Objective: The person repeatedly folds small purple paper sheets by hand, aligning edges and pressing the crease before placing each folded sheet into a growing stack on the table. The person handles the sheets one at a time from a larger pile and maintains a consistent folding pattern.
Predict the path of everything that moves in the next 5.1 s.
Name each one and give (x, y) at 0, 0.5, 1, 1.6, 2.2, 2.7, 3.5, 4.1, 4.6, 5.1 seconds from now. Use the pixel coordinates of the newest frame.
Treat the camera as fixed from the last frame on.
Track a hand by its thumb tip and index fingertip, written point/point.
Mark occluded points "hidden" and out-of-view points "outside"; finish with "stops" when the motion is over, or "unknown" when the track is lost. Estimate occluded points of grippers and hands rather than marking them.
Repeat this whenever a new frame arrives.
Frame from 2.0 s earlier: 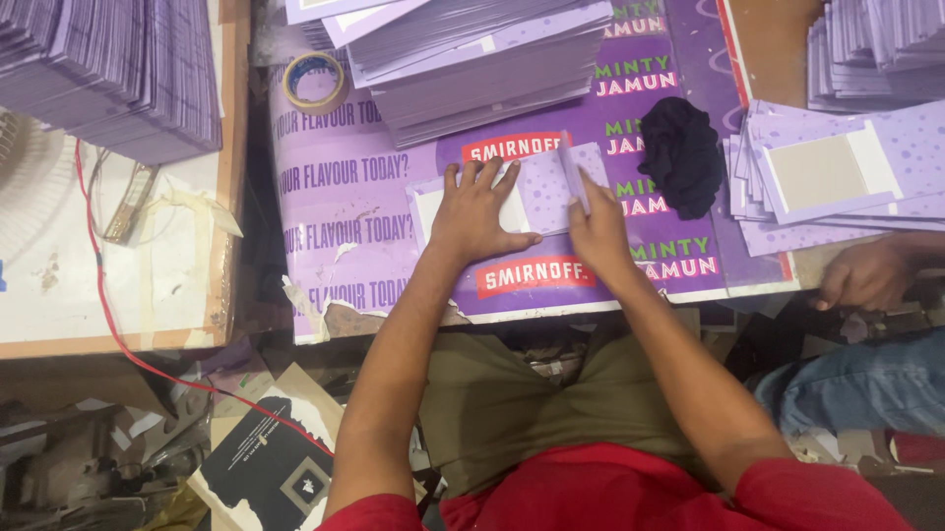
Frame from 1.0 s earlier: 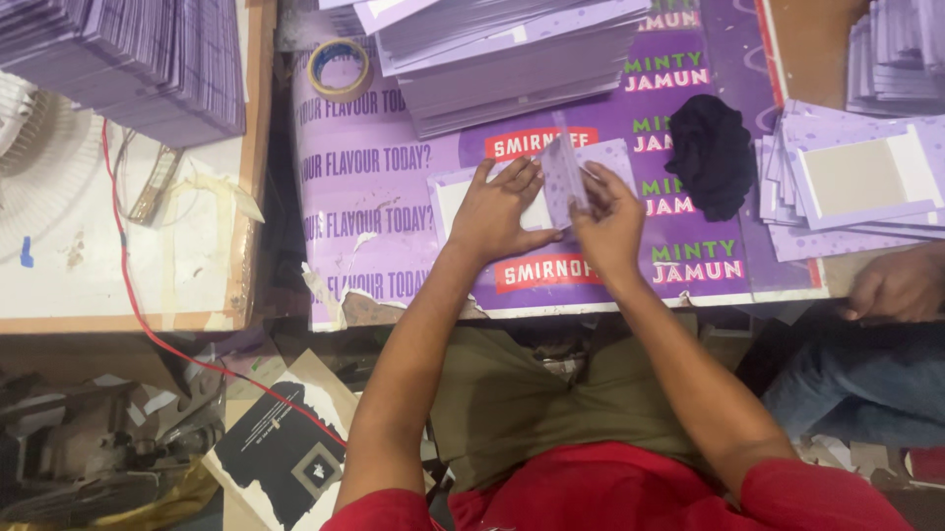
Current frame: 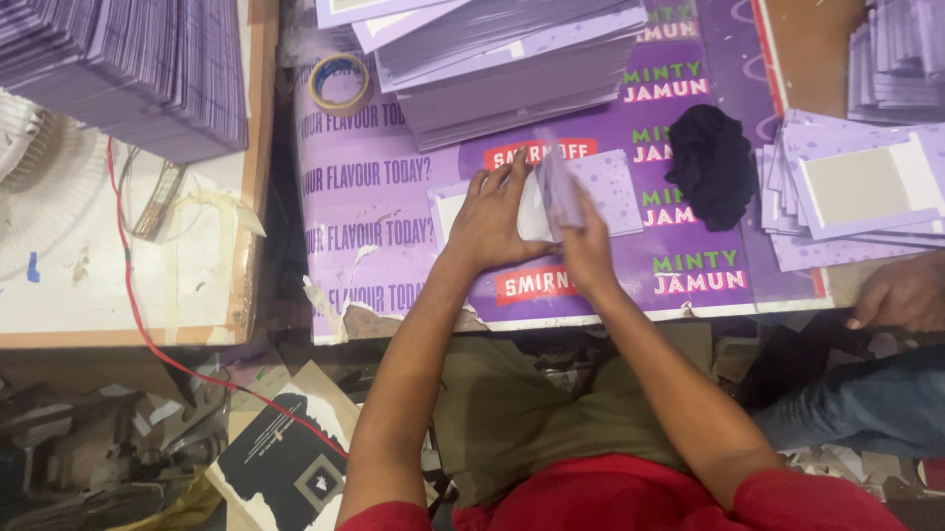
purple dotted card with white panel: (543, 199) (513, 208) (514, 201) (541, 199) (521, 199) (540, 197) (547, 202) (539, 199) (554, 191) (545, 192)
left hand: (550, 251)/(520, 162) (549, 254)/(529, 172) (548, 251)/(524, 171) (547, 249)/(519, 154) (548, 247)/(531, 172) (546, 247)/(525, 173) (550, 250)/(523, 182) (547, 248)/(520, 169) (545, 235)/(528, 182) (541, 238)/(527, 188)
right hand: (554, 222)/(562, 182) (544, 237)/(560, 192) (534, 244)/(551, 198) (550, 229)/(574, 190) (538, 243)/(565, 191) (542, 242)/(563, 197) (559, 230)/(594, 183) (585, 213)/(570, 229) (575, 213)/(593, 188) (566, 223)/(570, 191)

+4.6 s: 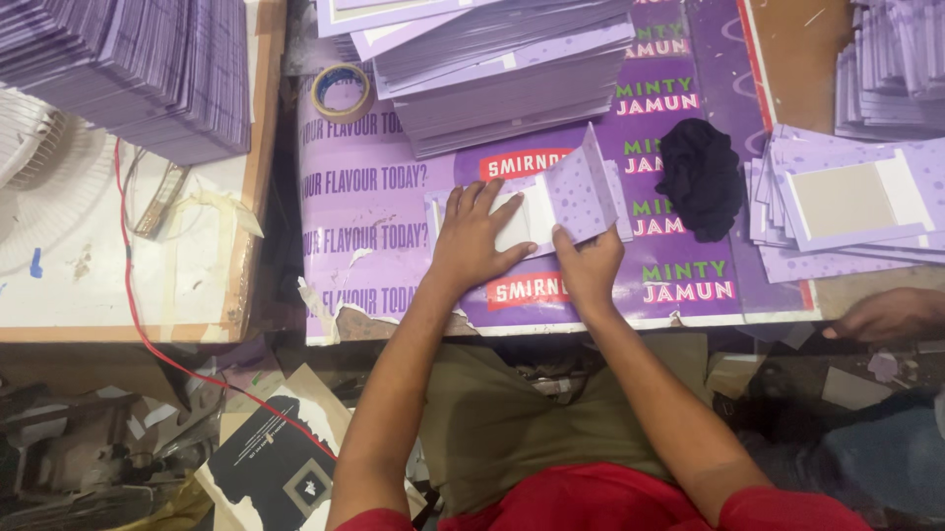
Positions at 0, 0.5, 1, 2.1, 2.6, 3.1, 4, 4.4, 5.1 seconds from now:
purple dotted card with white panel: (543, 207) (535, 210) (537, 218) outside outside stops
purple dotted card with grey panel: (619, 199) (619, 199) (619, 199) (619, 199) (536, 208) (522, 209) (537, 199) (537, 209) (531, 206)
left hand: (532, 249)/(517, 197) (529, 251)/(516, 203) (535, 269)/(528, 207) (481, 36)/outside (558, 267)/(557, 173) (553, 255)/(546, 167) (559, 256)/(539, 156) (565, 264)/(559, 187) (566, 260)/(559, 186)
right hand: (562, 228)/(581, 205) (553, 238)/(557, 207) (594, 215)/(597, 201) outside (590, 228)/(629, 199) (587, 211)/(617, 206) (594, 188)/(578, 186) (588, 194)/(612, 178) (586, 252)/(610, 221)

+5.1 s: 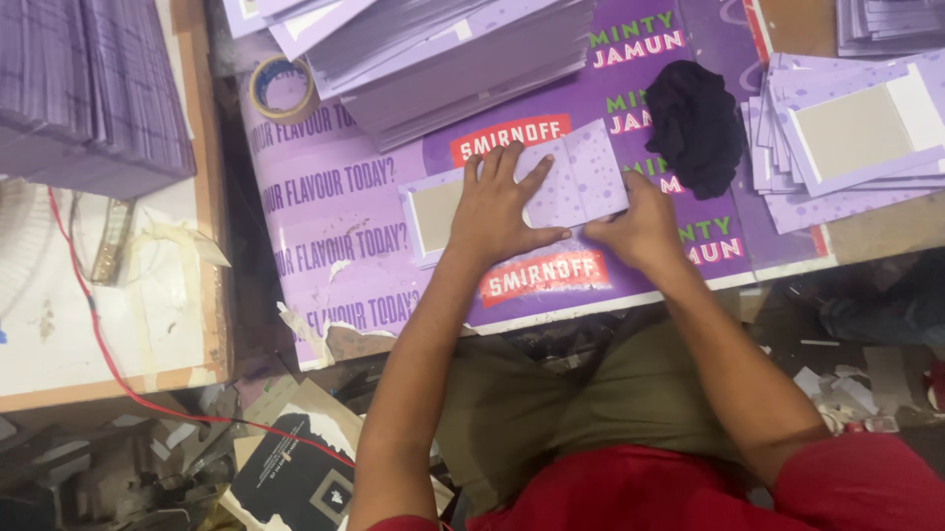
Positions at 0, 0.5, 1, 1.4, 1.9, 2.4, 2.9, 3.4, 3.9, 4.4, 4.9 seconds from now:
left hand: (564, 240)/(547, 160) (552, 228)/(541, 164) (540, 207)/(528, 171) (531, 213)/(524, 173) (535, 222)/(519, 161) (531, 214)/(514, 148) (530, 210)/(510, 148) (533, 252)/(501, 156) (539, 245)/(501, 159) stops
right hand: (585, 228)/(606, 190) (553, 204)/(559, 165) (597, 173)/(592, 165) (581, 173)/(577, 165) (589, 190)/(606, 161) (540, 204)/(578, 98) (536, 211)/(561, 125) (523, 183)/(556, 135) (511, 173)/(541, 149) (530, 160)/(539, 147) (538, 161)/(546, 144)

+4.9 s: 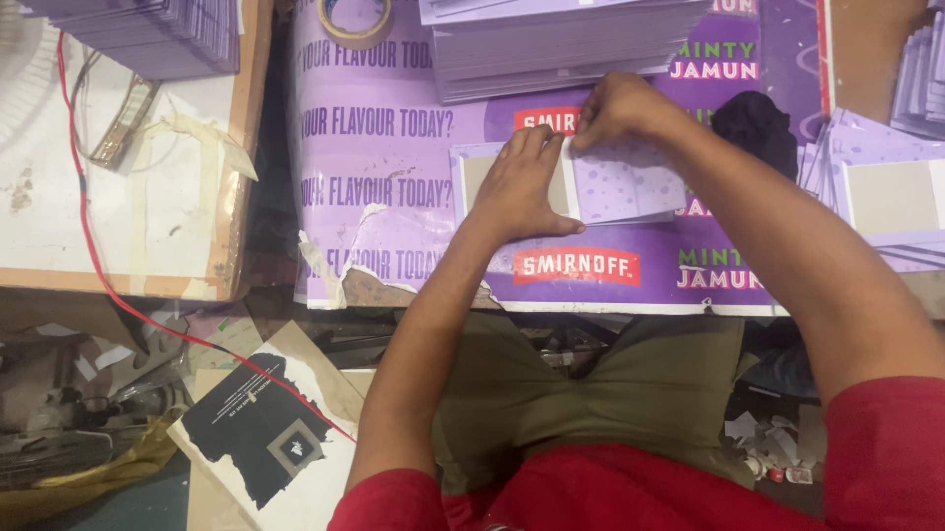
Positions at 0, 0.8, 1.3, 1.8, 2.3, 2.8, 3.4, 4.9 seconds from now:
left hand: (574, 232)/(555, 136) (576, 232)/(558, 136) (577, 232)/(557, 139) (575, 233)/(552, 139) (574, 234)/(553, 136) (574, 233)/(553, 140) (574, 233)/(553, 138) (543, 204)/(521, 128)
right hand: (581, 151)/(591, 138) (577, 149)/(595, 137) (570, 148)/(582, 140) (563, 141)/(580, 140) (566, 146)/(578, 141) (562, 149)/(575, 142) (579, 200)/(576, 138) (586, 215)/(571, 130)

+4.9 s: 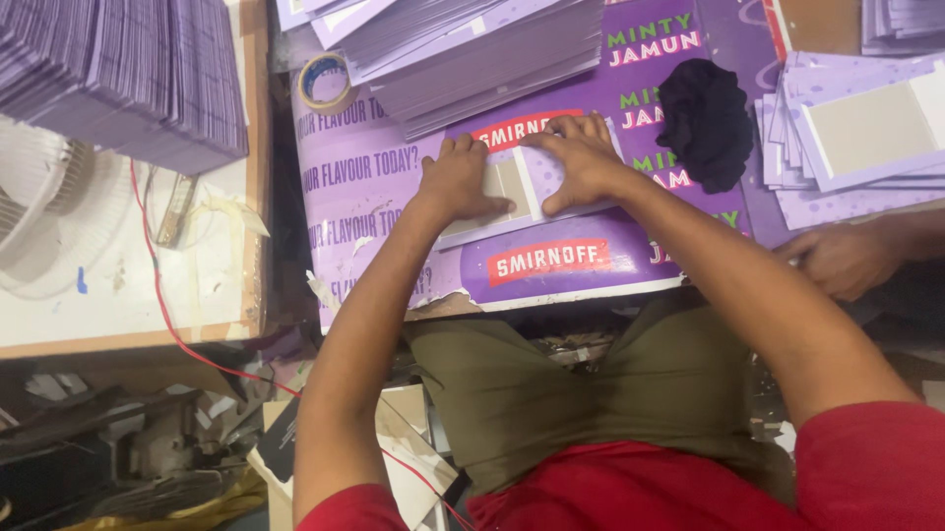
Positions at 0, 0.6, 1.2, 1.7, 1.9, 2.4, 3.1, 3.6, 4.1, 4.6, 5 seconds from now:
left hand: (509, 214)/(479, 150) (487, 241)/(474, 149) (471, 182)/(454, 136) (440, 201)/(440, 195) (439, 202)/(442, 195) (440, 202)/(442, 196) (440, 204)/(444, 200) (441, 195)/(445, 187) (450, 185)/(456, 176) (438, 189)/(447, 183) (450, 176)/(458, 171)
right hand: (554, 217)/(524, 142) (548, 215)/(523, 139) (542, 207)/(520, 140) (538, 195)/(520, 144) (535, 193)/(523, 146) (528, 175)/(524, 150) (527, 156)/(529, 150) (527, 153)/(532, 150) stops

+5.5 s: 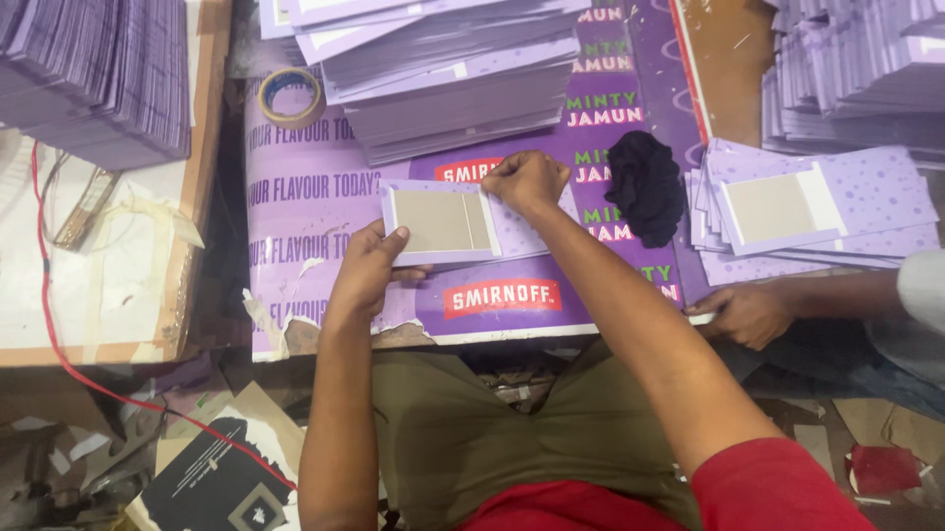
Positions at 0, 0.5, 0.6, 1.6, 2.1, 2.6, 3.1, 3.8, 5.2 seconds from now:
left hand: (404, 229)/(418, 227) (403, 231)/(416, 226) (400, 238)/(413, 235) (405, 236)/(418, 236) (409, 221)/(419, 220) (411, 213)/(423, 212) (417, 207)/(423, 203) (474, 243)/(477, 237) (467, 237)/(467, 233)
right hand: (486, 184)/(495, 181) (489, 181)/(499, 179) (490, 182)/(499, 179) (523, 272)/(512, 253) (527, 273)/(511, 262) (526, 273)/(510, 254) (529, 270)/(508, 256) (531, 268)/(508, 251) (523, 267)/(505, 235)

